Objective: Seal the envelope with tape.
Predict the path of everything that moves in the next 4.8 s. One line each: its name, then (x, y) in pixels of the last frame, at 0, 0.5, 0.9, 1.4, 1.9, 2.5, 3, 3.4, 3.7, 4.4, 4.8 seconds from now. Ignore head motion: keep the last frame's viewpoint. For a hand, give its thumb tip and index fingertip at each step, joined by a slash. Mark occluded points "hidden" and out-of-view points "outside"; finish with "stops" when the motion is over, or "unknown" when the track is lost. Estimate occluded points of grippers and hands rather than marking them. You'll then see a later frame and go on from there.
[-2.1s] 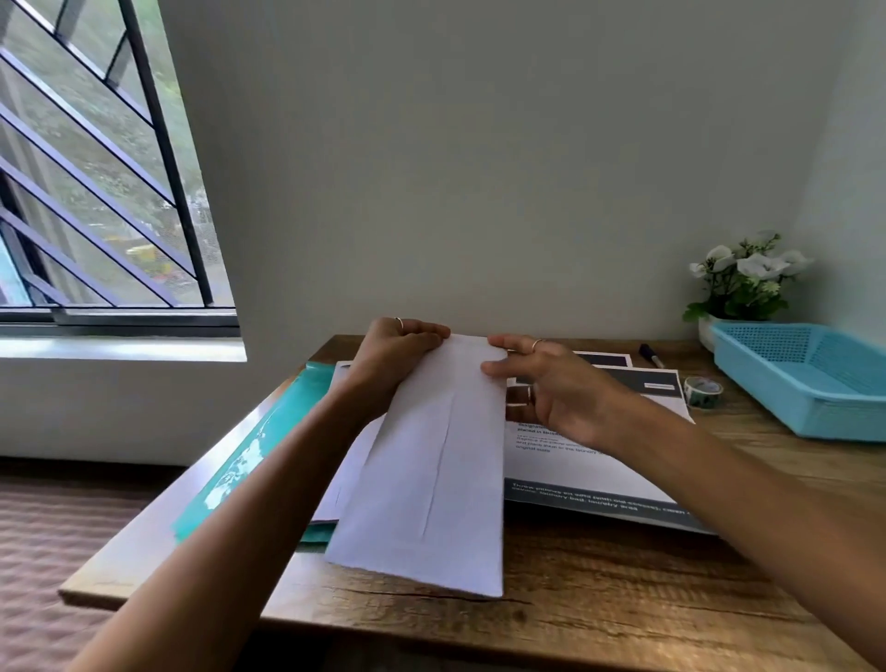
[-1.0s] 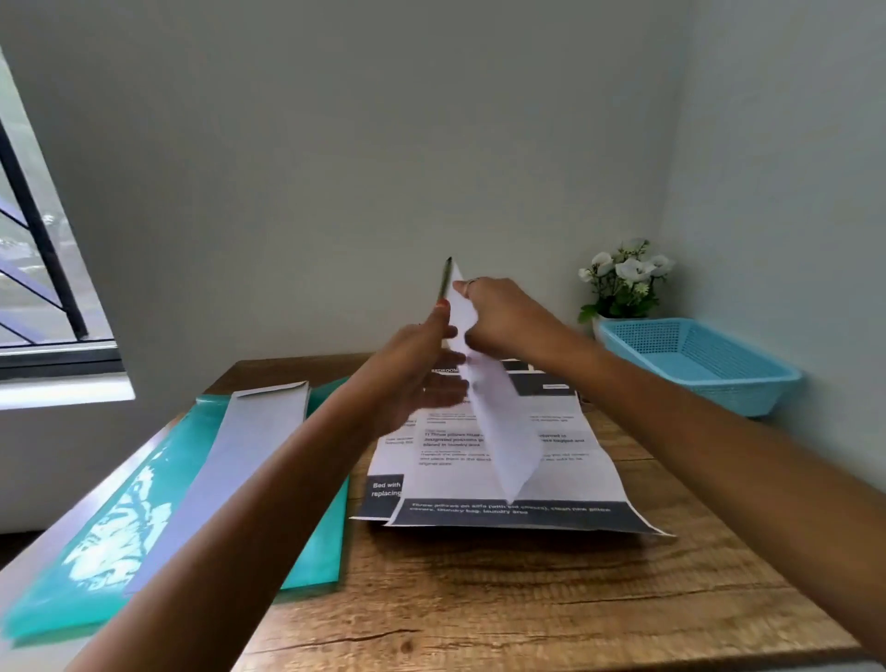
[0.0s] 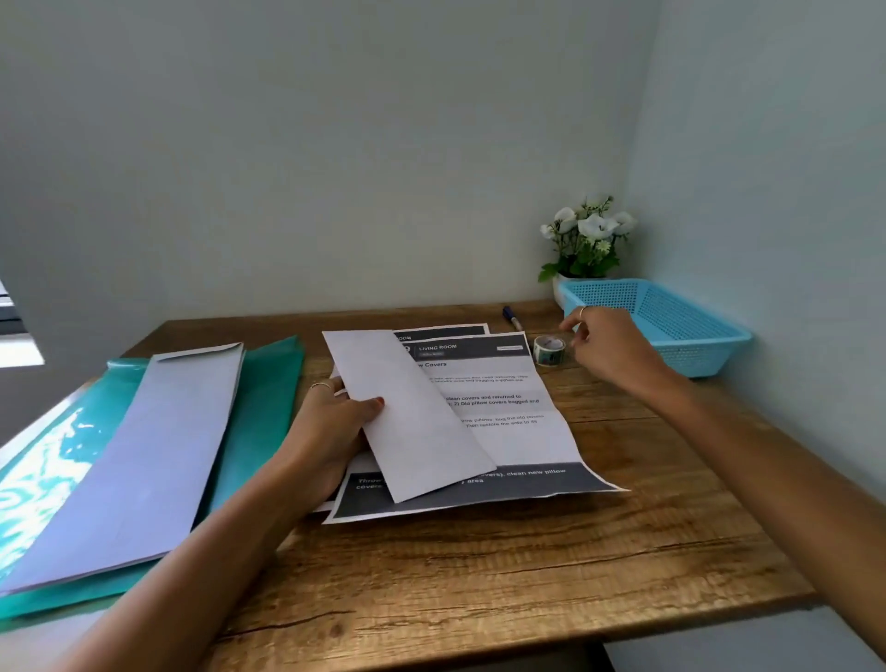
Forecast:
white envelope: (404, 413) (421, 416) (423, 427) stops
roll of patterned tape: (550, 349) (546, 347) (475, 363) (461, 367) (453, 373) (452, 373) (453, 377) (456, 381) (450, 381) (446, 387) (443, 386)
left hand: (385, 397)/(372, 373) (404, 403)/(361, 349) (418, 403)/(396, 340) (447, 354)/(461, 332) (436, 359)/(452, 342) (434, 360)/(448, 345) (439, 361)/(449, 349) (439, 369)/(452, 368) (440, 373)/(451, 377) (440, 388)/(451, 384) (431, 388)/(444, 388)
right hand: (575, 344)/(561, 326) (553, 349)/(549, 335) (486, 370)/(480, 359) (471, 377)/(465, 357) (459, 386)/(460, 360) (467, 377)/(458, 350) (472, 367)/(467, 361) (474, 368)/(470, 367) (472, 373)/(469, 368) stops

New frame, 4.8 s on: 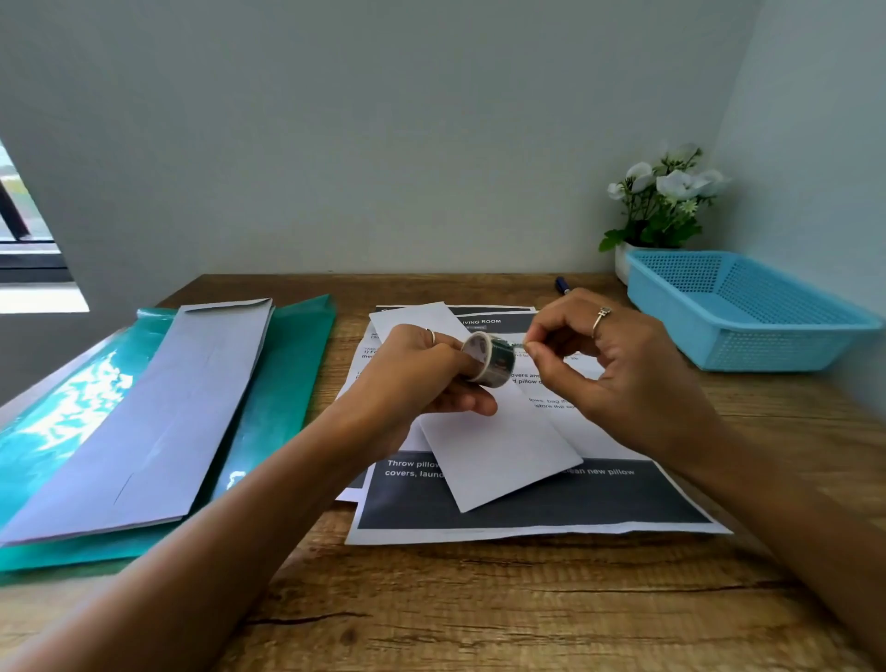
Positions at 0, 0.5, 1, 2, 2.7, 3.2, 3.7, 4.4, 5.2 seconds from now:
roll of patterned tape: (489, 359) (489, 352) (585, 302) (669, 381) stops
small teal piece of tape: hidden (526, 351) (600, 291) (638, 283) (544, 441) (546, 450) (548, 451) (541, 443) (543, 454)
left hand: (474, 361)/(489, 362) (471, 344)/(489, 366) (573, 294)/(575, 318) (586, 342)/(577, 347) (543, 483)/(533, 387) (538, 480)/(529, 390) (539, 482)/(528, 390) (552, 462)/(525, 398) (556, 471)/(526, 396)
right hand: (527, 348)/(522, 343) (532, 340)/(530, 340) (612, 283)/(606, 285) (633, 285)/(641, 285) (556, 455)/(541, 432) (549, 452)/(537, 440) (549, 453)/(543, 444) (549, 458)/(535, 438) (521, 446)/(524, 425)

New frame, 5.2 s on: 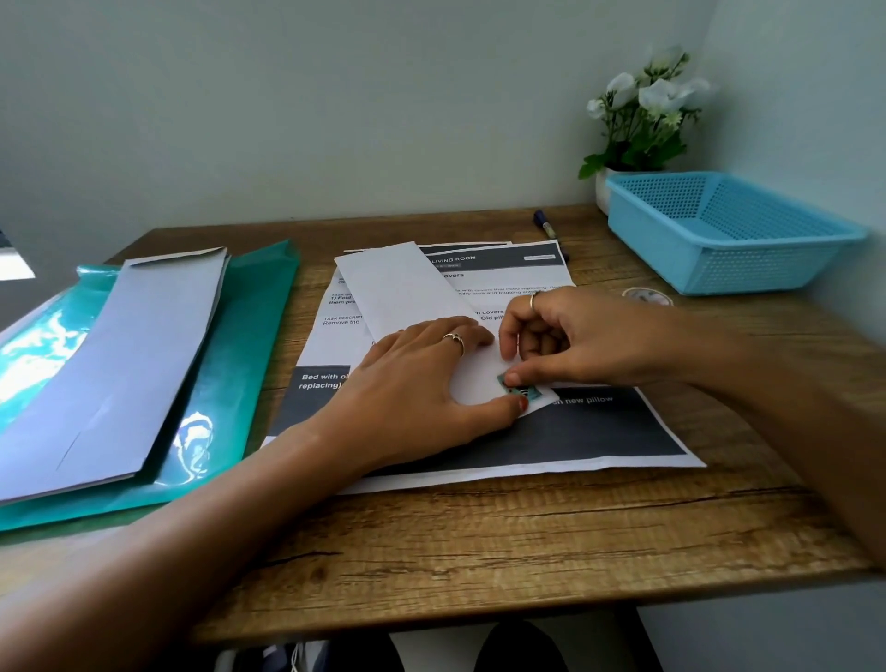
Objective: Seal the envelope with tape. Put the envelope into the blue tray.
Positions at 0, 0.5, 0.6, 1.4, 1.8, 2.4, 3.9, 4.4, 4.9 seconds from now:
white envelope: (432, 330) (432, 330) (432, 330) (432, 330) (435, 338) (405, 330) (839, 191) outside (805, 210)
small teal piece of tape: (519, 387) (520, 387) (519, 387) (521, 387) (521, 384) (480, 389) hidden hidden hidden
left hand: (530, 401)/(502, 330) (531, 400)/(502, 330) (530, 398)/(503, 330) (531, 398)/(505, 329) (485, 332)/(469, 291) (384, 299)/(365, 233) (530, 293)/(493, 258) (523, 302)/(488, 266) (520, 301)/(485, 263)
right hand: (496, 380)/(500, 360) (484, 369)/(509, 358) (480, 369)/(510, 360) (512, 378)/(518, 362) (500, 346)/(499, 338) (449, 358)/(459, 329) outside outside (885, 209)/(875, 194)

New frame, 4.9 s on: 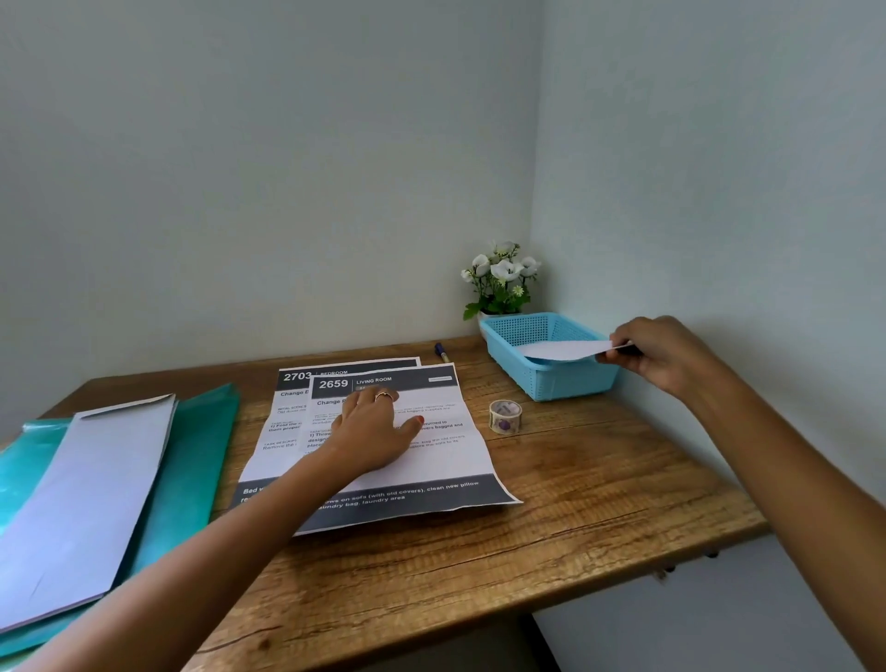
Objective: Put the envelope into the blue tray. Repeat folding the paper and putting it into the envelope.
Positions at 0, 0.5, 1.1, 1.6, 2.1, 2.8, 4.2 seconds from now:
white envelope: (570, 349) (557, 358) (581, 393) stops
printed sheet numbered 2659: (393, 438) (393, 438) (393, 438) (393, 438) (377, 450) (385, 452) (367, 468)
blue plastic tray: (547, 356) (548, 357) (566, 385) stops
left hand: (419, 417)/(393, 390) (408, 419)/(382, 396) (400, 423)/(367, 400) (354, 429)/(319, 403) (296, 449)/(263, 418) (326, 421)/(291, 404) (278, 422)/(293, 402)
right hand: (616, 345)/(611, 336) (586, 356)/(591, 360) (616, 390)/(616, 398) (590, 345)/(651, 349) (436, 392)/(485, 386) (413, 405)/(444, 385) (422, 403)/(431, 358)

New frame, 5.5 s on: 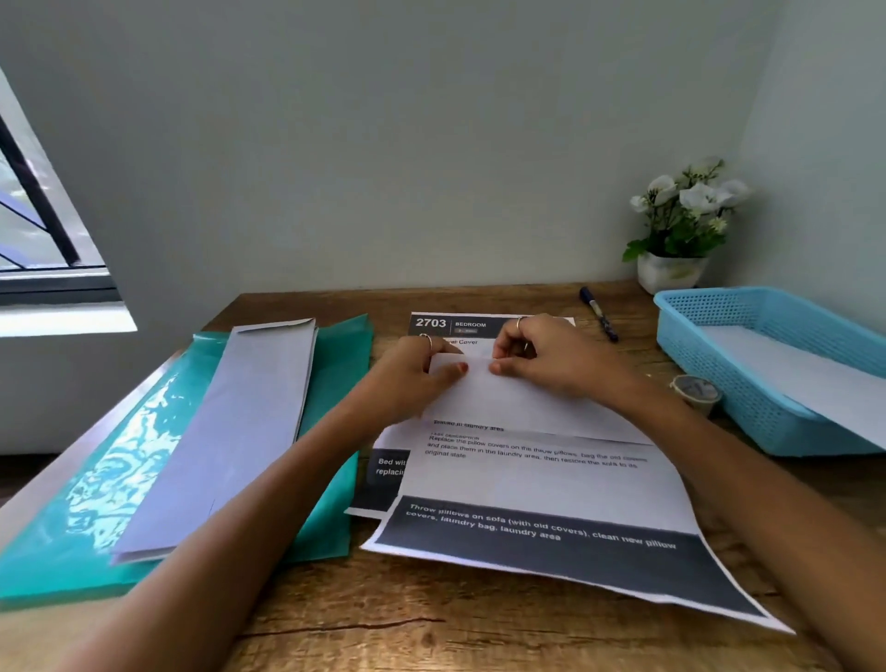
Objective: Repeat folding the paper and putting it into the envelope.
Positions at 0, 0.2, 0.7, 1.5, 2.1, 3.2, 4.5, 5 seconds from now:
printed sheet numbered 2659: (543, 450) (513, 439) (503, 420) (503, 387) (504, 391) (503, 419) (505, 420) (498, 435)
left hand: (465, 362)/(469, 360) (435, 335)/(443, 343) (416, 329)/(433, 341) (409, 315)/(417, 324) (407, 341)/(425, 339) (431, 345)/(439, 344) (492, 407)/(489, 385) (492, 398)/(485, 387)
right hand: (484, 364)/(491, 363) (507, 349)/(515, 354) (560, 342)/(573, 350) (563, 357)/(558, 341) (573, 365)/(558, 361) (453, 348)/(461, 357) (585, 436)/(573, 431) (504, 405)/(498, 376)

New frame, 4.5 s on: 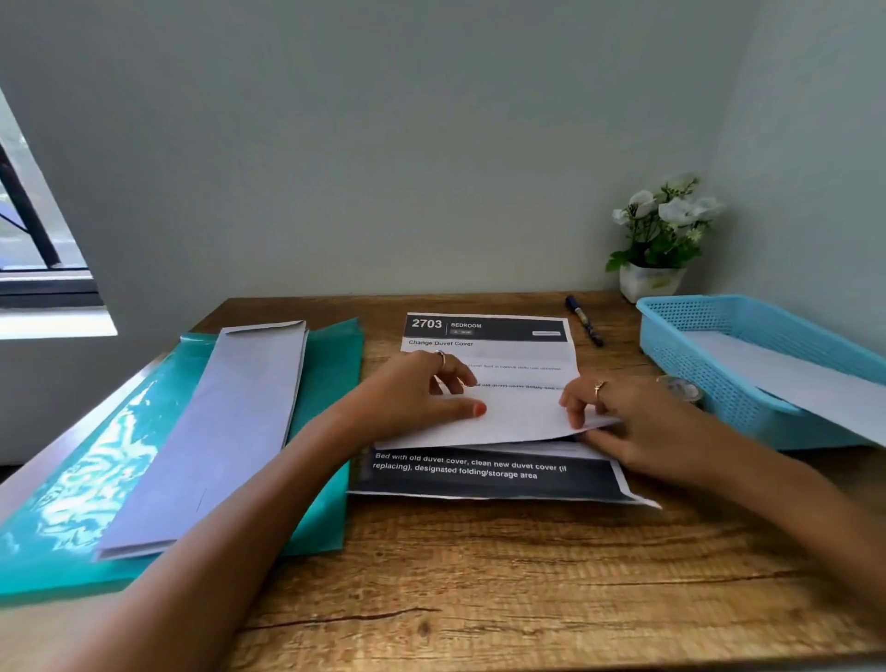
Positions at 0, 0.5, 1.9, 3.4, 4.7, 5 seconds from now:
printed sheet numbered 2659: (496, 417) (489, 433) (490, 408) (483, 420) (455, 429) (455, 429)
white envelope: (228, 427) (228, 427) (228, 427) (249, 429) (340, 387) (357, 390)
left hand: (483, 403)/(480, 383) (483, 395)/(477, 385) (446, 370)/(413, 388) (318, 385)/(227, 338) (369, 414)/(396, 338) (420, 375)/(417, 319)
right hand: (574, 430)/(563, 424) (496, 400)/(489, 374) (568, 365)/(567, 368) (429, 377)/(437, 377) (450, 360)/(441, 304) (447, 360)/(445, 302)

